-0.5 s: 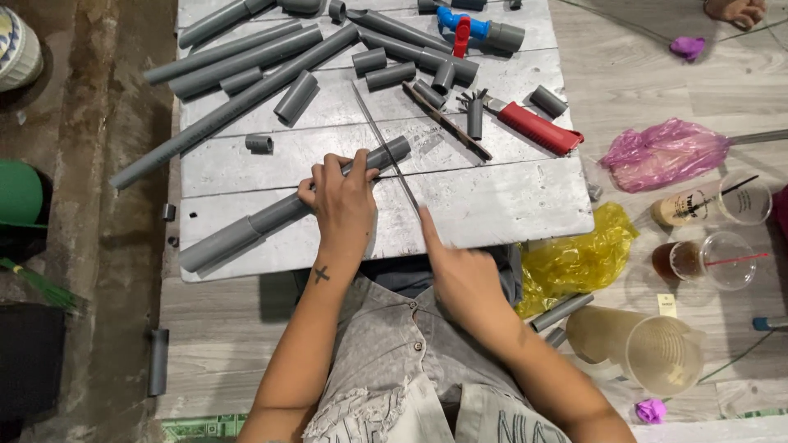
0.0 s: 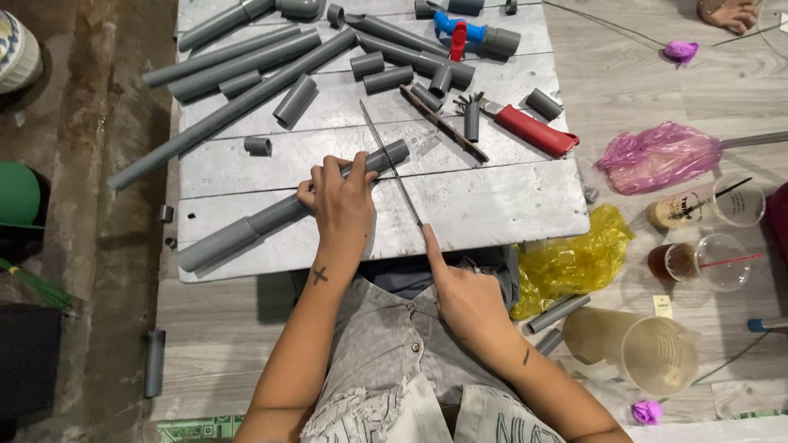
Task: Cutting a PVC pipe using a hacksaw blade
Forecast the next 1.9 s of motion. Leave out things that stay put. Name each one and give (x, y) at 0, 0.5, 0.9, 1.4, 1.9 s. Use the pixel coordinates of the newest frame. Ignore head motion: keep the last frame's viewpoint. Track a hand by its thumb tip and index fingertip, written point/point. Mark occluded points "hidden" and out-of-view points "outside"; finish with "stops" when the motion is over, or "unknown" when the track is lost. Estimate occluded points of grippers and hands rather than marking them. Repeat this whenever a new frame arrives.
thin hacksaw blade: (393, 167) (394, 167) (396, 168) (391, 165) (412, 170)
right hand: (452, 287)/(427, 228) (454, 287)/(432, 227) (454, 287)/(434, 229) (444, 275)/(426, 214) (476, 246)/(460, 207)

